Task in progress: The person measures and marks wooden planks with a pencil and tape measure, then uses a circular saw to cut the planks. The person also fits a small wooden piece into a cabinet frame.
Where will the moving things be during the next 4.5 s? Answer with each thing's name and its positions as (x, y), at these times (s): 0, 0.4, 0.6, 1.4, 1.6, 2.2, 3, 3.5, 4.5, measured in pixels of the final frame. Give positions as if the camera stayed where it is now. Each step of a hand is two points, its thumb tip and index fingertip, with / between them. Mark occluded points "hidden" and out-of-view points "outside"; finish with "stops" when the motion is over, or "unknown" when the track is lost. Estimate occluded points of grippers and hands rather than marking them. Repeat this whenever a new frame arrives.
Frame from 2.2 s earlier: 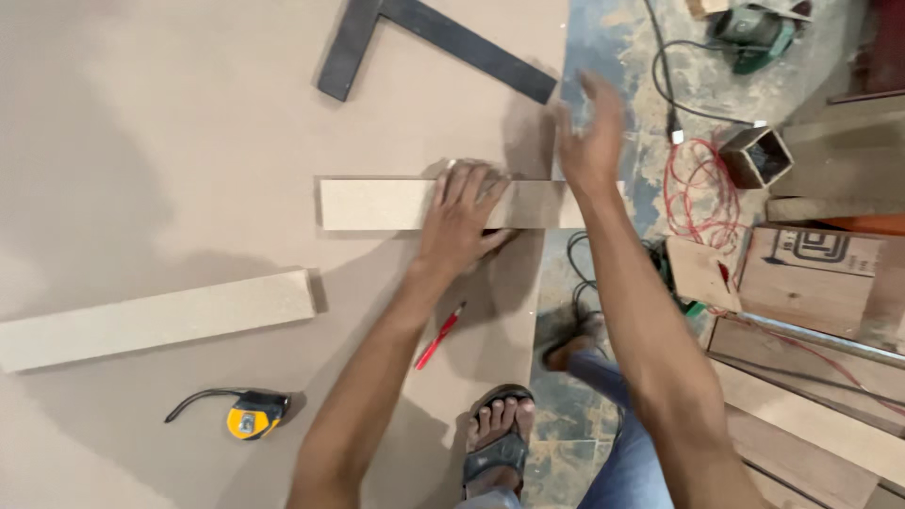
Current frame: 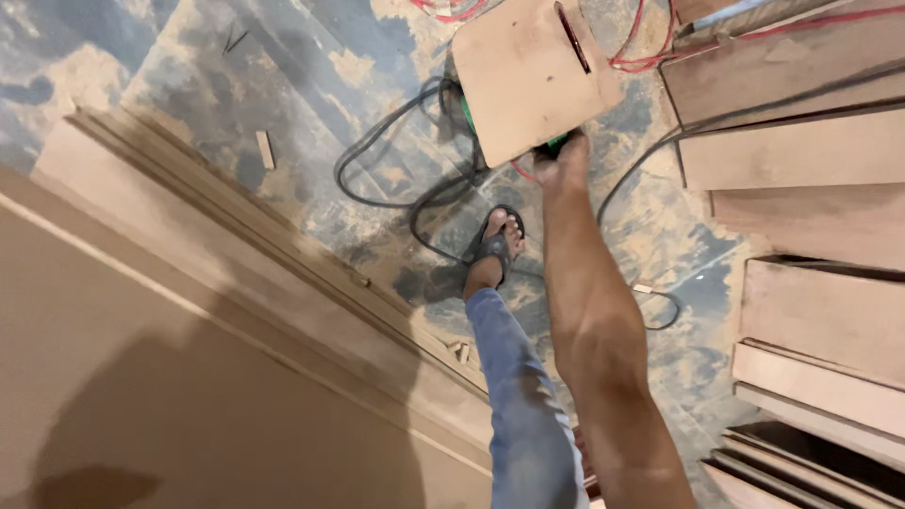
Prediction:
green circular saw with wooden base plate: (532, 82) (458, 187) (296, 508) outside outside outside outside outside outside
dark metal try square: hidden outside (30, 440) outside outside outside outside outside outside
right hand: (575, 112)/(562, 100) (480, 137)/(490, 134) (386, 495)/(413, 402) outside outside outside outside outside outside

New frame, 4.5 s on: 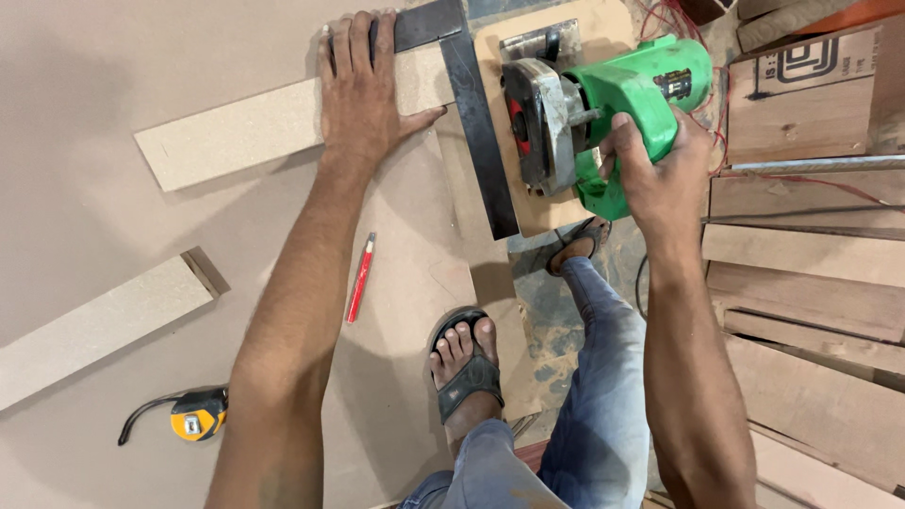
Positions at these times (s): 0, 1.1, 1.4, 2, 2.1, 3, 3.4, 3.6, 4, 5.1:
green circular saw with wooden base plate: (590, 116) (587, 112) (587, 111) (586, 110) (587, 111) (587, 103) (589, 106) (586, 106) (584, 102) (579, 78)
right hand: (618, 114)/(614, 123) (616, 110)/(611, 122) (616, 110)/(611, 122) (617, 111)/(612, 120) (618, 109)/(613, 121) (616, 107)/(612, 117) (618, 109)/(613, 116) (615, 109)/(609, 117) (616, 105)/(613, 114) (612, 78)/(608, 87)

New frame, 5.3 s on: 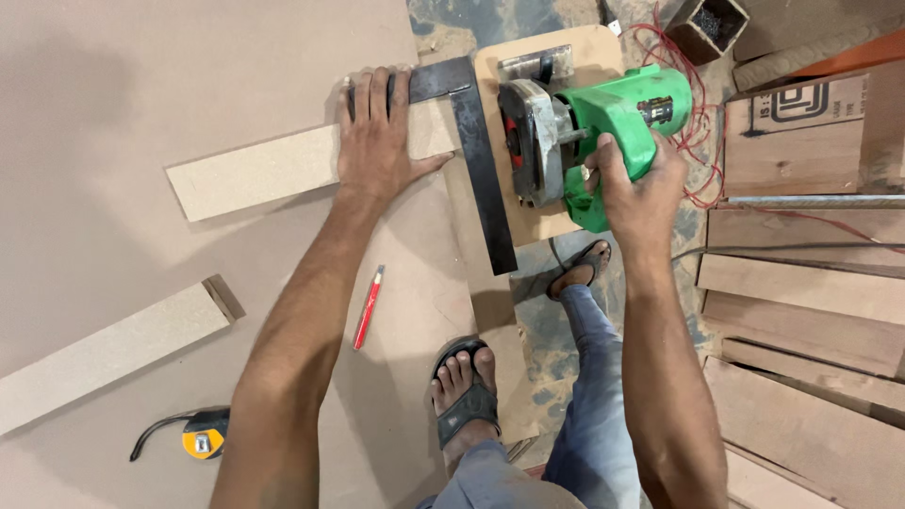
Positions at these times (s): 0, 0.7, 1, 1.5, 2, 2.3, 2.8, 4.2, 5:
green circular saw with wooden base plate: (575, 134) (573, 119) (574, 113) (573, 107) (571, 96) (572, 92) (571, 91) (601, 188) (582, 157)
right hand: (605, 135)/(602, 141) (599, 119)/(599, 120) (600, 112)/(598, 116) (599, 106)/(597, 117) (597, 93)/(597, 98) (596, 87)/(595, 96) (593, 85)/(595, 93) (625, 213)/(620, 214) (610, 174)/(608, 179)

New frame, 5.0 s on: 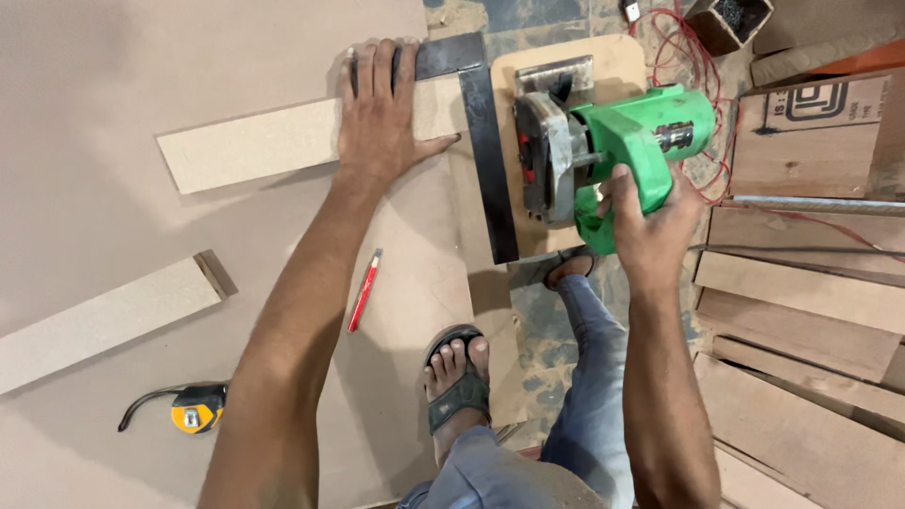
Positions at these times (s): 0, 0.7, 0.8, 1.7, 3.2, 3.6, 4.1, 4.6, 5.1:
green circular saw with wooden base plate: (594, 148) (594, 120) (593, 113) (658, 75) (663, 148) (614, 168) (610, 170) (620, 167) (614, 171)
dark metal try square: (481, 119) (483, 118) (482, 117) (476, 113) (456, 129) stops
short pale wooden plank: (332, 131) (334, 132) (333, 131) (337, 124) (389, 122) stops
left hand: (453, 148)/(409, 42) (455, 146)/(410, 42) (455, 147)/(411, 43) (451, 149)/(402, 34) (646, 191)/(643, 191) (604, 200)/(598, 199) (592, 199)/(589, 195) (592, 205)/(592, 197) (582, 210)/(582, 203)
right hand: (622, 168)/(619, 173) (623, 130)/(618, 135) (623, 121)/(617, 125) (753, 73)/(720, 73) (734, 167)/(716, 165) (721, 163)/(691, 172) (698, 102)/(679, 106) (668, 109)/(662, 109) (658, 113)/(657, 112)

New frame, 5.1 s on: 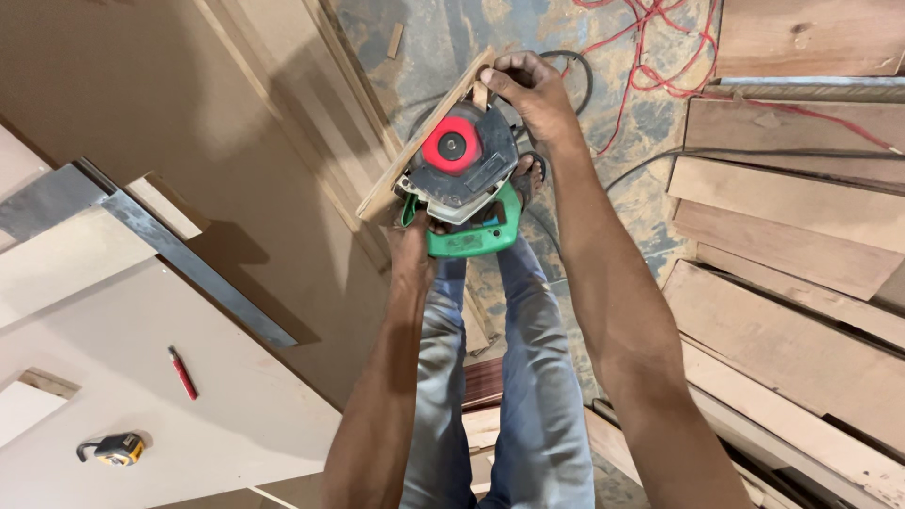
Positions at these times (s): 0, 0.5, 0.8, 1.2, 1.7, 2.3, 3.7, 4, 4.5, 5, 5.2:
green circular saw with wooden base plate: (452, 163) (453, 166) (457, 172) (463, 174) (458, 166) (455, 173) (439, 190) (437, 185) (441, 177) (437, 199) (444, 140)
left hand: (429, 211)/(429, 201) (428, 213)/(429, 203) (431, 213)/(430, 205) (437, 218)/(433, 207) (436, 217)/(433, 207) (429, 230)/(425, 218) (413, 242)/(409, 229) (419, 236)/(414, 224) (420, 225)/(418, 219) (430, 245)/(430, 236) (439, 187)/(427, 183)
right hand: (489, 79)/(496, 69) (497, 68)/(495, 72) (490, 97)/(494, 100) (499, 101)/(496, 99) (492, 89)/(488, 91) (486, 116)/(483, 120) (478, 137)/(481, 134) (484, 128)/(482, 135) (469, 112)/(467, 114) outside (623, 86)/(617, 77)

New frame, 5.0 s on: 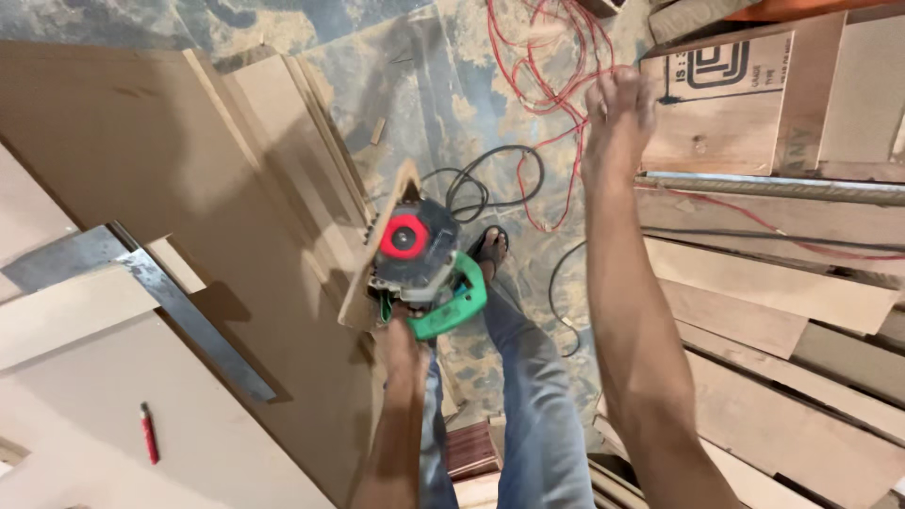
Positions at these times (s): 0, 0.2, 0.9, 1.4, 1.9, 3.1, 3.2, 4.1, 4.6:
green circular saw with wooden base plate: (413, 254) (420, 205) (450, 111) (585, 101) stops
dark metal try square: (164, 291) (164, 291) (164, 291) (164, 291) (164, 291) (164, 291) (164, 291) (164, 291) outside
short pale wooden plank: (54, 314) (54, 314) (54, 314) (54, 314) (54, 314) (54, 314) (54, 314) (54, 314) (38, 299)
left hand: (404, 296)/(404, 288) (414, 245)/(403, 241) (481, 146)/(469, 145) (515, 188)/(494, 182) (447, 221)/(443, 221) (494, 206)/(492, 192) (463, 228)/(466, 202) (285, 397)/(292, 373) (133, 270)/(112, 282)
right hand: (615, 76)/(611, 68) (566, 169)/(562, 162) (605, 141)/(597, 140) (579, 168)/(569, 165) (487, 154)/(493, 139) (501, 271)/(479, 243) (476, 275)/(455, 238) (231, 302)/(245, 283) (59, 104)/(66, 117)

